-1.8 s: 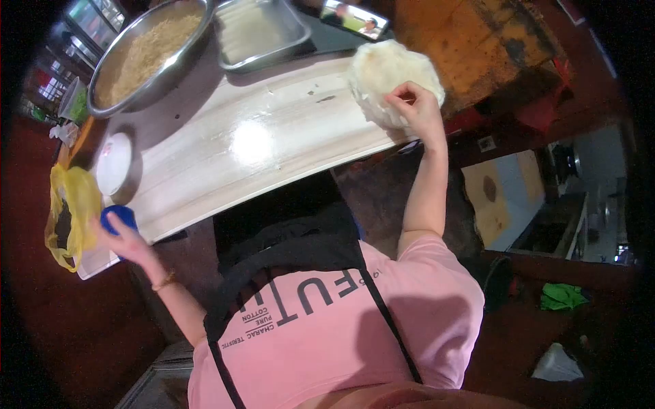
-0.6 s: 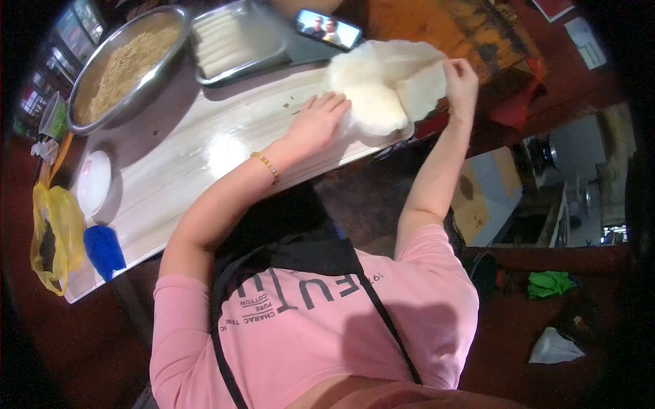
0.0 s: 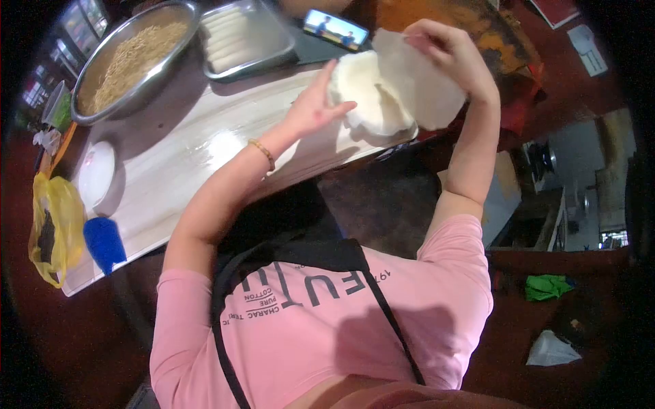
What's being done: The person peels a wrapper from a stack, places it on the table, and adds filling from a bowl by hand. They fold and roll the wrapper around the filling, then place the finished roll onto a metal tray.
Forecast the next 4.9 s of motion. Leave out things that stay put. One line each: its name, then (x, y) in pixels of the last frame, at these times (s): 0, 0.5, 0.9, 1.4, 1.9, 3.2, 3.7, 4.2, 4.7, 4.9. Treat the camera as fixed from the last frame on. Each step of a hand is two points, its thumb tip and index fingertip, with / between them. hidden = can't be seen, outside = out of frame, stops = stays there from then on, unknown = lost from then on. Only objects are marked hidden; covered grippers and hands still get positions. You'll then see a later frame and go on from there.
thin white wrapper: (420, 80) (216, 125) (144, 111) (178, 143) (178, 143) (178, 143) (178, 143) hidden hidden hidden
thin white wrapper: hidden hidden hidden (371, 92) (373, 87) (276, 169) (210, 132) (181, 139) (198, 167) (199, 168)
left hand: (351, 101)/(333, 62) (182, 116)/(185, 113) (105, 111)/(109, 106) (157, 193)/(157, 172) (207, 160)/(212, 136) (257, 151)/(256, 111) (196, 99)/(197, 75) (137, 139)/(137, 130) (167, 187)/(162, 184) (165, 187)/(164, 191)
right hand: (419, 35)/(415, 29) (256, 80)/(254, 79) (178, 60)/(178, 55) (239, 130)/(231, 115) (346, 107)/(356, 92) (293, 131)/(285, 127) (267, 124)/(243, 133) (215, 100)/(214, 88) (225, 139)/(224, 116) (230, 146)/(224, 118)

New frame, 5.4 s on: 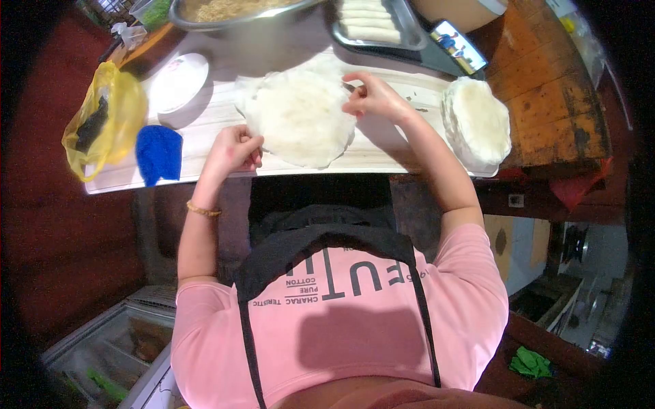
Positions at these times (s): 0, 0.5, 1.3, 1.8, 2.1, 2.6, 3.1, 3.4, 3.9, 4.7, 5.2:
left hand: (263, 133)/(257, 142) (258, 81)/(248, 87) (270, 53)/(261, 62) (267, 54)/(259, 62) stops
right hand: (349, 106)/(345, 79) (311, 33)/(320, 10) outside (268, 5)/outside (269, 14)/(267, 4) (266, 6)/(268, 0) (265, 11)/(267, 5) (265, 8)/(266, 4) (256, 3)/(255, 1) outside outside

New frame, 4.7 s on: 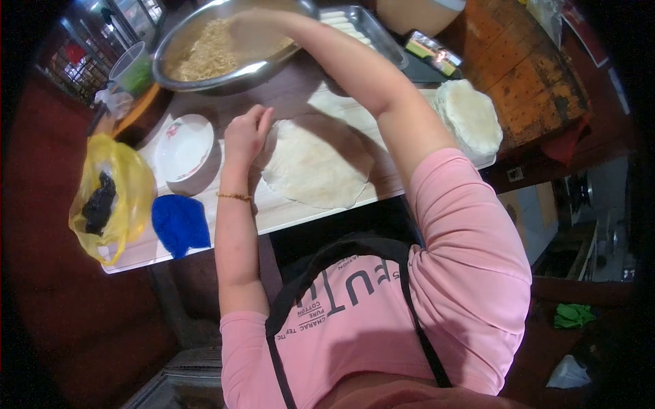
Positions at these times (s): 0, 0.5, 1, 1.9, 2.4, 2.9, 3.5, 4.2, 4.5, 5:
handful of shredded filling: hidden hidden (263, 38) (309, 142) (310, 142) (305, 150) (304, 145) (320, 137) (317, 138) (310, 145)
left hand: (272, 108)/(266, 113) (272, 109)/(266, 113) (263, 110)/(258, 108) (306, 156)/(293, 128) (315, 154)/(306, 130) (296, 150)/(292, 138) (302, 154)/(293, 123) (318, 148)/(310, 120) (313, 147)/(305, 128) (299, 147)/(293, 138)
right hand: (237, 47)/(238, 43) (240, 47)/(239, 36) (265, 56)/(254, 46) (320, 141)/(306, 126) (320, 148)/(308, 129) (312, 144)/(309, 139) (315, 150)/(305, 135) (329, 139)/(321, 123) (333, 137)/(323, 123) (321, 142)/(314, 136)

